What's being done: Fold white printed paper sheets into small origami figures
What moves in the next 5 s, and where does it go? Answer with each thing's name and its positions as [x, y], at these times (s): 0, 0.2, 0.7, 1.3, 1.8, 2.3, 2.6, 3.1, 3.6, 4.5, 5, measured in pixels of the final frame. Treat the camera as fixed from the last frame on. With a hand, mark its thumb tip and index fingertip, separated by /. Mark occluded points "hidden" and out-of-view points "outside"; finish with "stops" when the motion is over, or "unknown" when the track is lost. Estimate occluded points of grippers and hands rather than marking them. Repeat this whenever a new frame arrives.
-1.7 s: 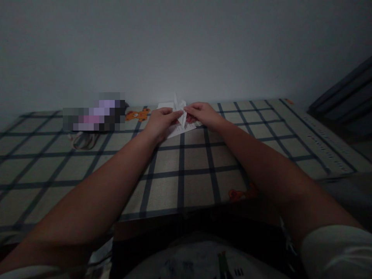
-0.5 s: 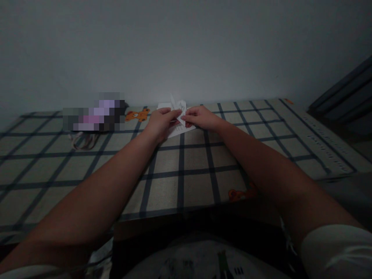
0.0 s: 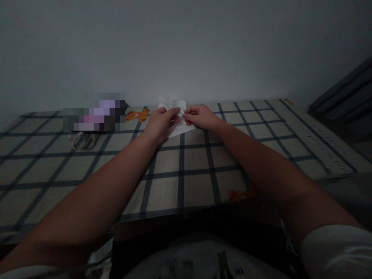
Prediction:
left hand: [180, 110]/[175, 111] [180, 112]/[174, 113] [179, 111]/[174, 112] [179, 111]/[175, 112] [181, 113]/[178, 113] [181, 111]/[178, 111] [182, 111]/[177, 111] [177, 104]/[172, 109] [172, 99]/[168, 108] [175, 100]/[175, 109] [178, 106]/[176, 108]
right hand: [182, 117]/[184, 120] [183, 116]/[184, 118] [184, 116]/[184, 117] [186, 117]/[184, 117] [184, 116]/[186, 117] [185, 110]/[186, 114] [183, 112]/[186, 118] [182, 114]/[185, 118] [181, 117]/[181, 117] [181, 116]/[186, 121] [183, 115]/[184, 108]

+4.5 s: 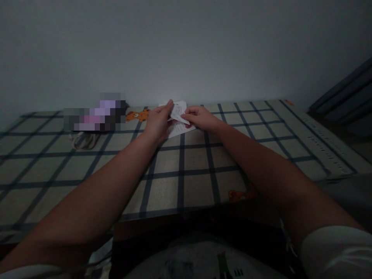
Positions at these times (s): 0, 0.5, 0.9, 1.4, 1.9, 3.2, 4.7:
left hand: [176, 101]/[175, 109] [178, 106]/[177, 109] [182, 110]/[177, 111] [180, 112]/[175, 112] [183, 114]/[179, 112] [182, 114]/[177, 116] [180, 116]/[173, 96]
right hand: [181, 116]/[187, 121] [183, 115]/[184, 108] [181, 120]/[181, 117] [182, 117]/[182, 115] [183, 112]/[185, 113] [183, 113]/[185, 109] [185, 113]/[187, 108]

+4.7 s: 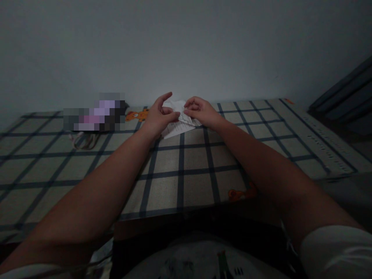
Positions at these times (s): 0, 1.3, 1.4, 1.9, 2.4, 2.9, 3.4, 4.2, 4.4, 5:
left hand: [180, 116]/[172, 95] [181, 110]/[177, 114] [181, 110]/[176, 114] [182, 114]/[177, 117] [184, 117]/[182, 120] [183, 115]/[183, 112] [181, 110]/[181, 106] [184, 112]/[183, 115] [185, 114]/[184, 118] [178, 110]/[176, 111]

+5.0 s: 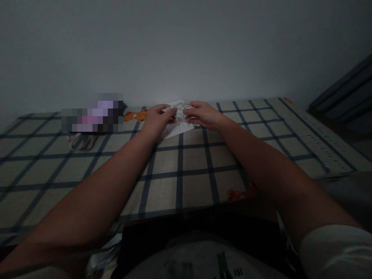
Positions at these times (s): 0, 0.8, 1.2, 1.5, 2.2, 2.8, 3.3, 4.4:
folded white paper origami figure: [181, 112] [180, 118] [180, 118] [179, 118] [178, 118] [177, 118] [176, 118] [180, 111]
left hand: [176, 110]/[175, 111] [180, 109]/[179, 112] [179, 107]/[177, 109] [178, 107]/[177, 109] [177, 105]/[174, 108] [176, 104]/[174, 107] [174, 101]/[172, 110] [181, 112]/[178, 114]
right hand: [183, 111]/[184, 111] [182, 117]/[187, 117] [181, 117]/[187, 117] [180, 117]/[186, 118] [180, 117]/[186, 118] [179, 117]/[185, 118] [178, 118]/[183, 120] [181, 112]/[183, 111]

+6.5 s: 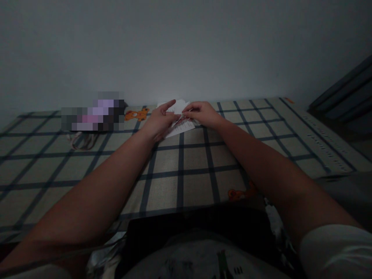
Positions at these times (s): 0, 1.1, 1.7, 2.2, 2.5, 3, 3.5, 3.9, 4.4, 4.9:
right hand: [184, 115]/[183, 114] [184, 107]/[187, 102] [183, 111]/[186, 116] [181, 114]/[184, 119] [181, 115]/[185, 120] [181, 115]/[185, 121] [180, 116]/[184, 121] [181, 115]/[186, 120] [179, 117]/[185, 122] [185, 110]/[188, 114]

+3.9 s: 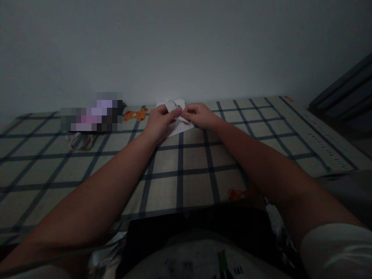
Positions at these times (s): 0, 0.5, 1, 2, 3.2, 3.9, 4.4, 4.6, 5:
right hand: [180, 114]/[186, 120] [178, 117]/[185, 122] [184, 110]/[187, 114] [179, 116]/[180, 113] [182, 112]/[181, 112] [181, 107]/[182, 108] [180, 109]/[182, 109] [181, 109]/[182, 110] [180, 110]/[184, 112]

